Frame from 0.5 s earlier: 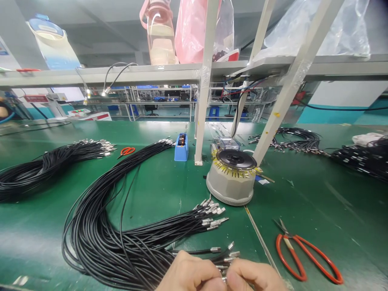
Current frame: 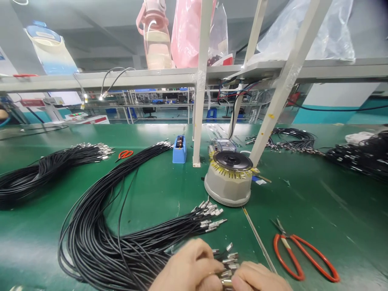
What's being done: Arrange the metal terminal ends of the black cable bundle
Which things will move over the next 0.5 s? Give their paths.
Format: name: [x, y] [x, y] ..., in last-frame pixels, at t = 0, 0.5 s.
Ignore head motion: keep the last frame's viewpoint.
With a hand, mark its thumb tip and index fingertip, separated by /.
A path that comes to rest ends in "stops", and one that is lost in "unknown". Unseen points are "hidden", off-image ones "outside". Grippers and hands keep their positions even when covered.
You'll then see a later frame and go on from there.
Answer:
left hand: [218, 273]/[222, 271] [199, 229]/[204, 231]

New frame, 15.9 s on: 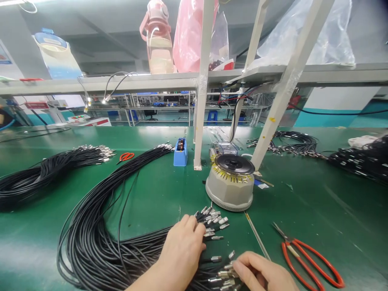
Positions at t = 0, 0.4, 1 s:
black cable with metal terminal: hidden [211, 212] [218, 217]
left hand: [197, 242]/[202, 240] [200, 223]/[211, 222] [216, 219]/[224, 200]

